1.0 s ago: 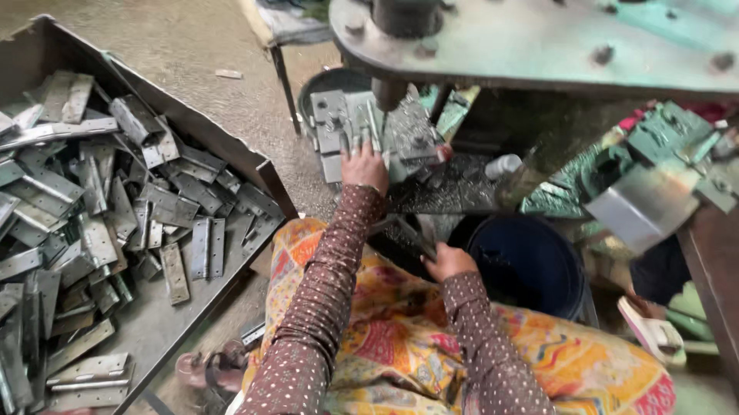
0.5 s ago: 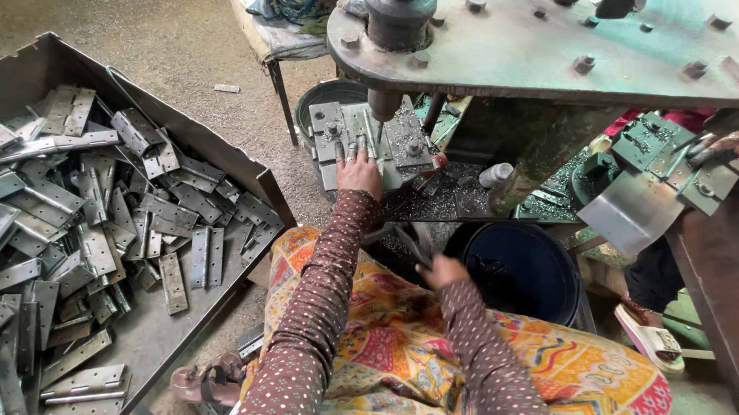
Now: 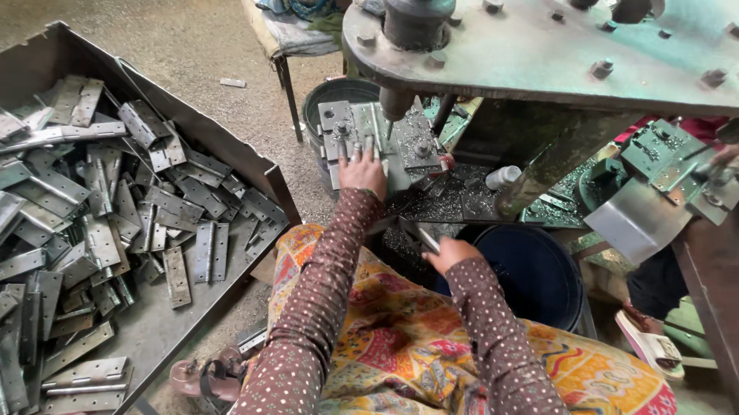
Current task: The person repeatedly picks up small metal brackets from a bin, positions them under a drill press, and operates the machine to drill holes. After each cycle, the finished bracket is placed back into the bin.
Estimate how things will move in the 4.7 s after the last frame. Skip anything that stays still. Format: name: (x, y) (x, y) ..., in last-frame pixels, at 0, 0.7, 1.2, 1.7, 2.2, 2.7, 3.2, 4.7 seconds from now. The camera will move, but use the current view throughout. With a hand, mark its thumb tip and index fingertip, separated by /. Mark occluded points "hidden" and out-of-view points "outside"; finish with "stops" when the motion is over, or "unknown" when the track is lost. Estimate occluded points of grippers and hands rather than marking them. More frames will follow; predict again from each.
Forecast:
steel hinge bracket: (177, 277) (177, 277) (169, 267) (172, 261) (179, 266) (346, 169) (382, 166) (370, 134)
metal drill press lever: (424, 237) (441, 254) (430, 247) (430, 243) (426, 249) (423, 248) stops
left hand: (374, 171)/(373, 165) (316, 188)/(308, 175) (187, 279)/(169, 276) (187, 272)/(169, 275) (172, 281)/(157, 277) (351, 179)/(333, 169) (389, 194)/(376, 177) (376, 166)/(373, 157)
right hand: (426, 258)/(442, 256) (438, 268)/(455, 265) (430, 266)/(452, 261) (430, 261)/(449, 258) (429, 266)/(446, 264) (423, 266)/(441, 262) (425, 264)/(442, 262) (424, 264)/(435, 258)

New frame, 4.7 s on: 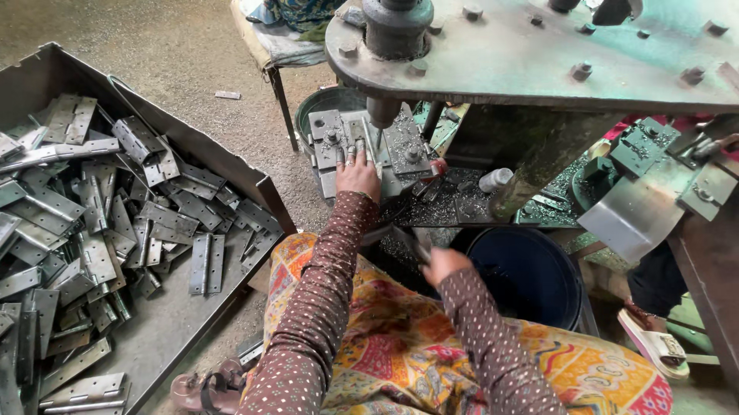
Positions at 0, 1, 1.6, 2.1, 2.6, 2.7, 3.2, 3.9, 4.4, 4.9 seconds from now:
steel hinge bracket: (363, 138) (359, 126) (395, 204) (356, 169) (376, 169) (377, 167) (376, 159) (369, 154) (369, 138) (365, 134)
metal drill press lever: (416, 248) (413, 261) (422, 247) (420, 244) (419, 242) (420, 243) (417, 249) (417, 259) (419, 263) (422, 254)
left hand: (371, 171)/(368, 162) (361, 165)/(359, 163) (387, 220)/(387, 208) (353, 182)/(353, 166) (383, 194)/(375, 171) (382, 190)/(373, 173) (381, 188)/(373, 171) (380, 184)/(374, 177) (377, 176)/(374, 163) (373, 170)/(370, 167)
right hand: (421, 266)/(432, 260) (416, 281)/(426, 267) (434, 227)/(445, 229) (432, 228)/(443, 233) (429, 232)/(442, 240) (429, 233)/(442, 240) (415, 266)/(433, 260) (419, 276)/(434, 268) (420, 280)/(437, 276) (424, 270)/(441, 269)

